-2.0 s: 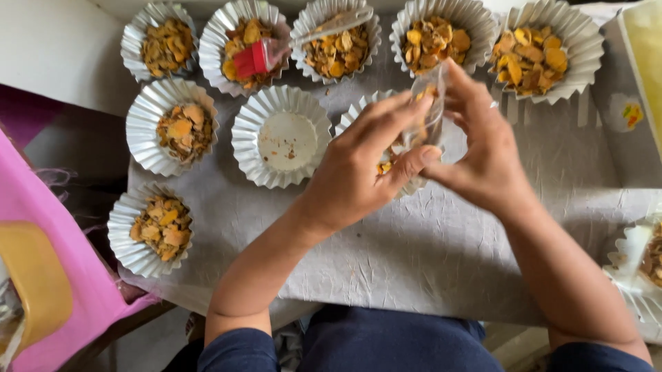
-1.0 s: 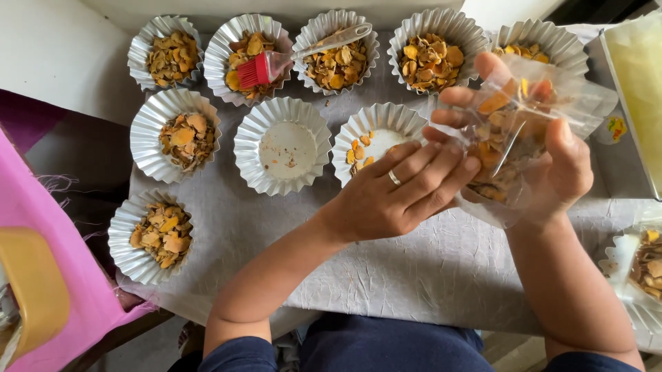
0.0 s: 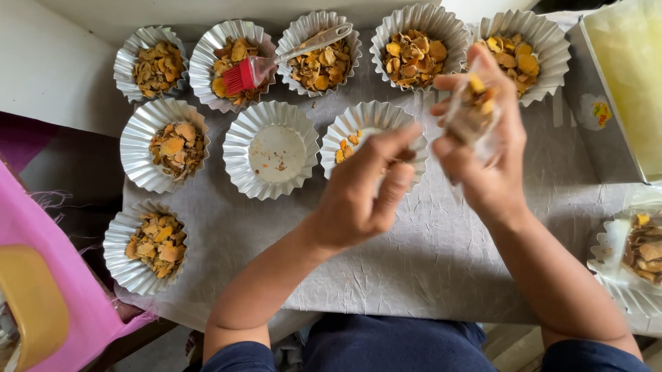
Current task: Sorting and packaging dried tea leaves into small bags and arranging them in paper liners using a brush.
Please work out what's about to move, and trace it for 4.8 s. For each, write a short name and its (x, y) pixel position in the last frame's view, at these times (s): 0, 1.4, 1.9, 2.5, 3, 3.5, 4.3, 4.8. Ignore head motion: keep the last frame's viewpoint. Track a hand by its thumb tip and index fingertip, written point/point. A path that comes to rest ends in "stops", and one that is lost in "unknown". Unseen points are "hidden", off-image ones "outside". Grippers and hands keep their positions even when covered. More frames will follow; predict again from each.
clear plastic bag of dried slices: (472, 112) (357, 95) (367, 105) (373, 114) (373, 119) (382, 121) (378, 108) (390, 112)
left hand: (405, 173)/(417, 134) (284, 110)/(289, 102) (288, 105)/(304, 110) (295, 104)/(306, 124) (308, 117)/(317, 109) (310, 122)/(319, 109) (321, 133)/(316, 113) (335, 142)/(336, 114)
right hand: (440, 139)/(472, 60) (400, 181)/(398, 167) (443, 161)/(423, 151) (455, 152)/(439, 141) (435, 154)/(470, 133) (438, 153)/(474, 154) (438, 133)/(425, 117) (447, 124)/(448, 126)

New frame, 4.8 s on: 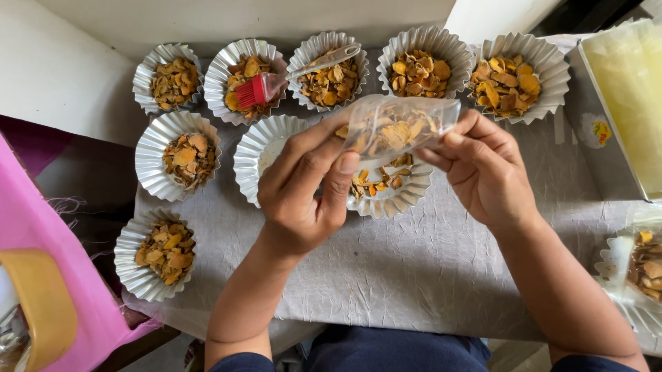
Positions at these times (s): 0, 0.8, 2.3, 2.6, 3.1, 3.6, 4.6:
clear plastic bag of dried slices: (398, 129) (388, 137) (396, 132) (417, 162) (475, 104) (442, 130) (438, 133)
left hand: (347, 157)/(348, 131) (349, 172)/(359, 151) (378, 178)/(388, 149) (420, 200)/(415, 181) (399, 167)/(402, 147) (366, 184)/(373, 176) (365, 168)/(377, 156)
right hand: (452, 140)/(453, 142) (438, 138)/(442, 148) (417, 182)/(474, 82) (407, 185)/(422, 124) (448, 139)/(509, 70) (429, 164)/(459, 91) (427, 166)/(432, 106)

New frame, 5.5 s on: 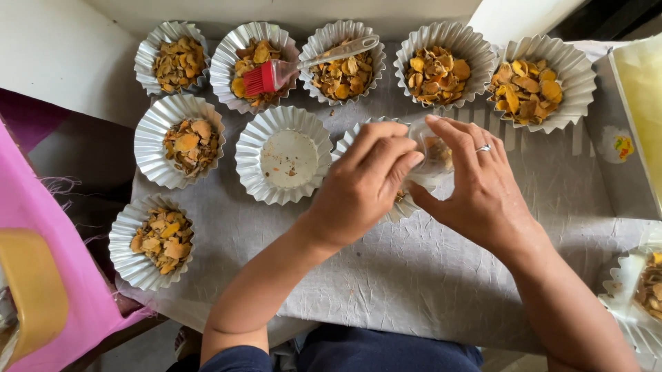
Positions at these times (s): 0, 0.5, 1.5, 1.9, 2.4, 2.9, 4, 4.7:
clear plastic bag of dried slices: (434, 153) (443, 149) (469, 136) (464, 138) (462, 140) (455, 144) (432, 157) (453, 145)
small bunch of dried orange slices: (399, 192) (395, 194) (374, 154) (379, 161) (387, 171) (375, 152) (401, 160) hidden
left hand: (418, 161)/(412, 145) (437, 205)/(423, 157) (367, 189)/(395, 159) (372, 182)/(395, 170) (358, 177)/(376, 173) (368, 171)/(381, 176) (428, 172)/(412, 151) (353, 181)/(377, 178)
right hand: (414, 188)/(430, 121) (425, 192)/(455, 118) (451, 174)/(489, 95) (448, 176)/(480, 97) (446, 177)/(478, 98) (441, 178)/(467, 108) (419, 191)/(437, 122) (448, 183)/(473, 114)

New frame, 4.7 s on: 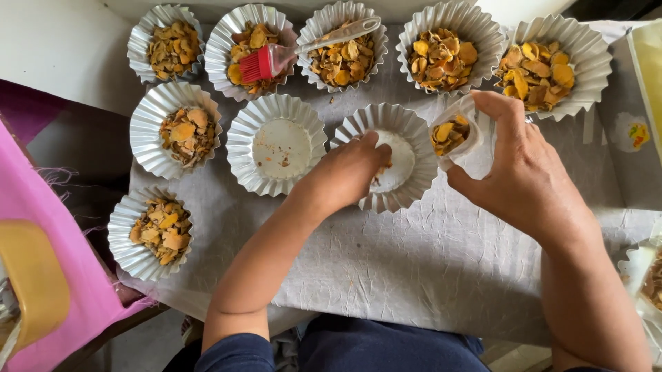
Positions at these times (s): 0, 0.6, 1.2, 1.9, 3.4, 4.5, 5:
clear plastic bag of dried slices: (456, 132) (451, 135) (434, 149) (438, 145) (442, 146) (452, 165) (434, 172)
left hand: (352, 170)/(378, 167) (362, 165)/(381, 171) (414, 153)/(416, 147) (412, 151)/(429, 126) (370, 158)/(387, 144) (412, 169)/(430, 130) (417, 177)/(435, 135)
right hand: (450, 172)/(478, 99) (447, 174)/(466, 102) (428, 180)/(442, 114) (431, 183)/(446, 110) (434, 179)/(456, 112) (471, 153)/(482, 122) (465, 143)/(450, 131)

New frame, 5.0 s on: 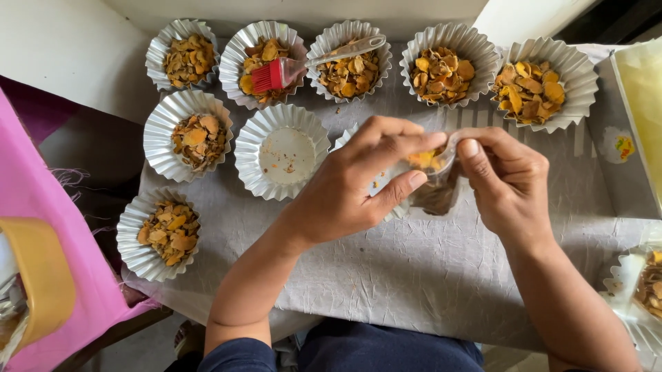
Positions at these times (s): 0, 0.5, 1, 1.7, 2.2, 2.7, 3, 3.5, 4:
clear plastic bag of dried slices: (437, 176) (436, 172) (436, 171) (433, 198) (434, 199) (426, 184) (438, 177) (441, 191) (435, 200)
left hand: (421, 180)/(438, 140) (417, 184)/(407, 163) (424, 191)/(424, 158) (432, 189)/(414, 183) (408, 184)/(398, 178) (415, 170)/(404, 154) (416, 179)/(416, 164) (421, 191)/(418, 164) (407, 210)/(401, 202)
right hand: (465, 150)/(451, 139) (454, 153)/(436, 144) (467, 149)/(450, 144) (434, 179)/(433, 170) (464, 160)/(467, 170) (455, 165)/(451, 154) (466, 161)/(449, 150) (466, 174)/(450, 166) (446, 182)/(438, 178)

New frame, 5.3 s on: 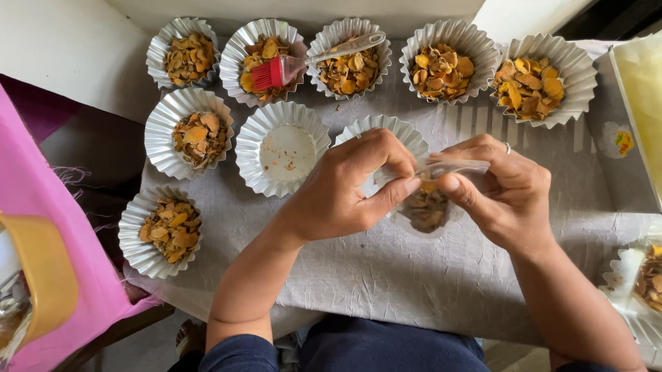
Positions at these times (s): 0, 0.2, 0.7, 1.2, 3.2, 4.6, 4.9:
clear plastic bag of dried slices: (428, 194) (434, 192) (415, 202) (427, 201) (372, 147) (573, 283) (579, 264)
fluted metal cup: (382, 163) (382, 163) (382, 163) (382, 163) (382, 163) hidden (576, 273)
fluted metal cup holding a filled bag: (636, 290) (636, 290) (636, 290) (636, 290) outside (643, 292) hidden
left hand: (414, 180)/(405, 180) (431, 183)/(429, 170) (413, 171)/(396, 176) (424, 183)/(411, 180) (338, 139)/(311, 152) (587, 253)/(550, 247) (455, 217)/(470, 214)
right hand: (443, 185)/(438, 160) (442, 176)/(443, 169) (453, 171)/(431, 160) (444, 178)/(438, 170) (651, 280)/outside unknown

